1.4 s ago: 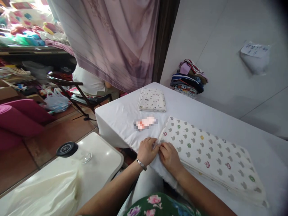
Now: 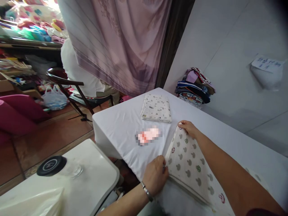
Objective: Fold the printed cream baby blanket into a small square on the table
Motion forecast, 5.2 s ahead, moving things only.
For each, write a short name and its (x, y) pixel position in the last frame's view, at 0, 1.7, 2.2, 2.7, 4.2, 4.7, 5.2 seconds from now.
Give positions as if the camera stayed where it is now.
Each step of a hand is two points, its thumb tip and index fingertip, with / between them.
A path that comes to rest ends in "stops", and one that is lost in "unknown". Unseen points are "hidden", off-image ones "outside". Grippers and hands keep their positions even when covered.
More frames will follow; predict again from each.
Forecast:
cream mushroom-print baby blanket: (198, 169) (198, 174) (198, 169) (224, 174) (203, 163) (209, 166) (206, 164)
right hand: (177, 127)/(178, 127) (174, 128)/(174, 127) (174, 126)/(172, 125) (172, 137)/(174, 130) (280, 203)/(273, 203) (278, 201)/(270, 209) (273, 200)/(264, 198)

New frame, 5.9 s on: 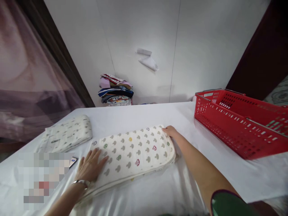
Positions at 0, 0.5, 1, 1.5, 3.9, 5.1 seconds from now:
right hand: (162, 130)/(165, 133) (160, 130)/(162, 130) (162, 129)/(164, 129) (166, 132)/(169, 130) (178, 150)/(176, 152) (171, 138)/(170, 139)

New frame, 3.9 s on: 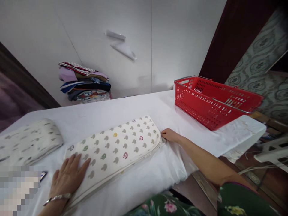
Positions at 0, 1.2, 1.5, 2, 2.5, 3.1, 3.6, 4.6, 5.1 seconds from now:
right hand: (163, 136)/(161, 139) (156, 127)/(155, 128) (153, 124)/(153, 124) (152, 123)/(151, 123) (149, 122)/(150, 121) (151, 121)/(151, 122) (161, 136)/(162, 137) (163, 139)/(163, 137) (163, 141)/(164, 141)

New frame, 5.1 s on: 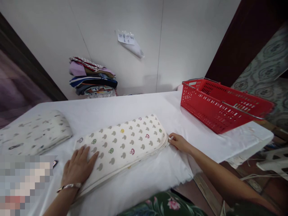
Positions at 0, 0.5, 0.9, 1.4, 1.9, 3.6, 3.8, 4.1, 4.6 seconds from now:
left hand: (96, 153)/(88, 147) (96, 154)/(89, 147) (96, 154)/(88, 148) (96, 154)/(89, 148) (97, 157)/(90, 150) (84, 143)/(87, 146) unknown
right hand: (169, 140)/(170, 140) (170, 133)/(171, 136) (161, 141)/(159, 133) (143, 129)/(145, 119) (143, 125)/(146, 119) (89, 151)/(92, 139) (86, 153)/(89, 141) (88, 152)/(89, 140) (86, 154)/(86, 142)

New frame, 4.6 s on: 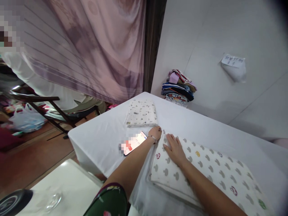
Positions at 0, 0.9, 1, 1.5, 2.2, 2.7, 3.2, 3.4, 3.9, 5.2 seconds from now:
cream mushroom-print baby blanket: (205, 167) (206, 170) (205, 172) (203, 173) (214, 180) (229, 190) (249, 185) (250, 194) (242, 188) (206, 153)
left hand: (161, 131)/(162, 132) (165, 134)/(159, 129) (165, 136)/(159, 130) (165, 136)/(158, 133) (167, 152)/(160, 152) (184, 148)/(176, 149) (286, 181)/(268, 178) (257, 181)/(251, 177) (214, 160)/(206, 148) unknown
right hand: (165, 145)/(166, 135) (165, 147)/(166, 137) (166, 151)/(168, 140) (176, 162)/(177, 150) (178, 165)/(178, 153) (193, 159)/(186, 150) (285, 181)/(250, 170) (275, 192)/(248, 185) (265, 196)/(256, 185) (217, 180)/(210, 175)

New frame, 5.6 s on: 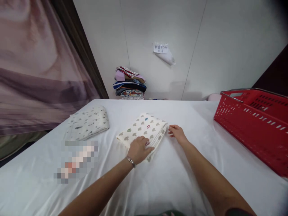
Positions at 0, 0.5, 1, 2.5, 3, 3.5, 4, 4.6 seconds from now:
left hand: (153, 148)/(150, 143) (151, 151)/(148, 147) (150, 150)/(150, 149) (121, 143)/(119, 140) (120, 140)/(121, 138) (119, 141)/(121, 138) (120, 141)/(121, 139) (131, 147)/(133, 148)
right hand: (169, 128)/(169, 127) (162, 120)/(164, 123) (164, 123)/(165, 125) (143, 149)/(142, 141) (145, 153)/(142, 147) (145, 155)/(141, 149) (146, 148)/(145, 143) (145, 148)/(145, 142)

